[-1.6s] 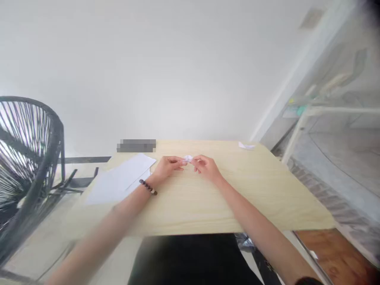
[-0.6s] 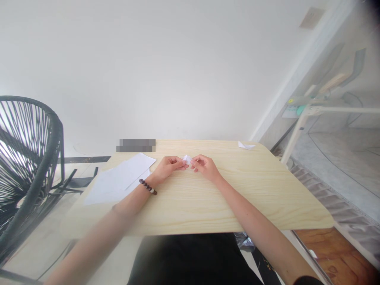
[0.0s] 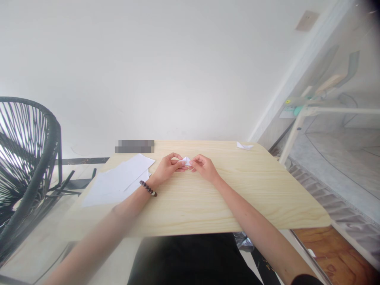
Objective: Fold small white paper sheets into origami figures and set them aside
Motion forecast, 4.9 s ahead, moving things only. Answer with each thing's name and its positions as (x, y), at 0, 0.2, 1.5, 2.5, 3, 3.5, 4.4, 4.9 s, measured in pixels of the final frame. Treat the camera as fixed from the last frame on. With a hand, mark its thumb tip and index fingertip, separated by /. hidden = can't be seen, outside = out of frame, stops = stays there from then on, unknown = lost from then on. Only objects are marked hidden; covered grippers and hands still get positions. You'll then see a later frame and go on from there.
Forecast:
right hand: (192, 163)/(192, 163) (191, 164)/(192, 164) (190, 166)/(190, 169) (189, 168)/(191, 171) (190, 165)/(193, 171) (193, 162)/(194, 171) (193, 162)/(191, 160) (190, 165)/(190, 165)

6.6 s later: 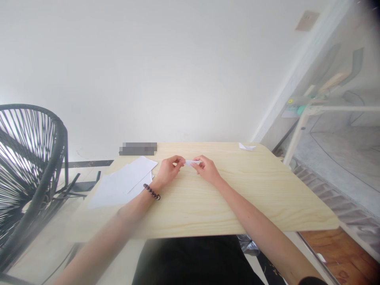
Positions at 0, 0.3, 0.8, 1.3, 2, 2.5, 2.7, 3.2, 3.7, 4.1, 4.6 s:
left hand: (184, 162)/(185, 164) (186, 165)/(188, 164) (187, 166)/(187, 167) (188, 168)/(187, 164) (187, 166)/(188, 166) (186, 163)/(189, 167) (186, 163)/(189, 168) (184, 161)/(188, 168) (187, 166)/(189, 166) stops
right hand: (194, 165)/(194, 163) (194, 164)/(194, 165) (193, 165)/(194, 171) (195, 163)/(194, 168) (194, 165)/(194, 169) (194, 164)/(194, 168) (195, 163)/(194, 168) (195, 163)/(196, 171) (195, 163)/(196, 170) (193, 166)/(197, 173) (194, 166)/(198, 173)

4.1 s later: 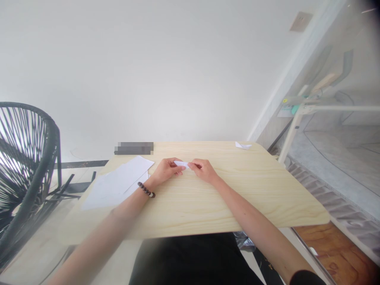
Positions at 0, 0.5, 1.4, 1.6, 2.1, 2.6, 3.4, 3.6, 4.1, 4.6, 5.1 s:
left hand: (185, 168)/(185, 166) (185, 168)/(184, 167) (185, 167)/(185, 168) (184, 164)/(186, 168) (182, 160)/(184, 163) (182, 162)/(185, 160) (184, 165)/(188, 160) (184, 165)/(189, 161) (184, 169)/(187, 161) (182, 169)/(177, 175) (183, 168)/(176, 175)

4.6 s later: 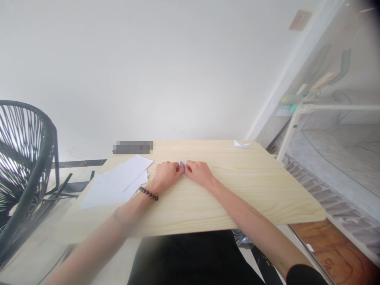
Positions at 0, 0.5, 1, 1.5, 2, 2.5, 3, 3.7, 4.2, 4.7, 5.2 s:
left hand: (181, 168)/(175, 174) (182, 167)/(175, 173) (182, 165)/(176, 174) (183, 167)/(177, 175) (183, 164)/(186, 166) (180, 159)/(184, 163) (182, 163)/(183, 163) (184, 163)/(184, 165) (180, 159)/(180, 161) (181, 162)/(183, 161) (181, 161)/(181, 164)
right hand: (186, 167)/(189, 170) (186, 167)/(189, 170) (185, 168)/(188, 171) (188, 166)/(186, 163) (189, 164)/(184, 161) (189, 163)/(184, 161) (188, 162)/(187, 160) (186, 165)/(187, 166) (185, 166)/(188, 168) (187, 165)/(188, 166) (185, 168)/(186, 173)

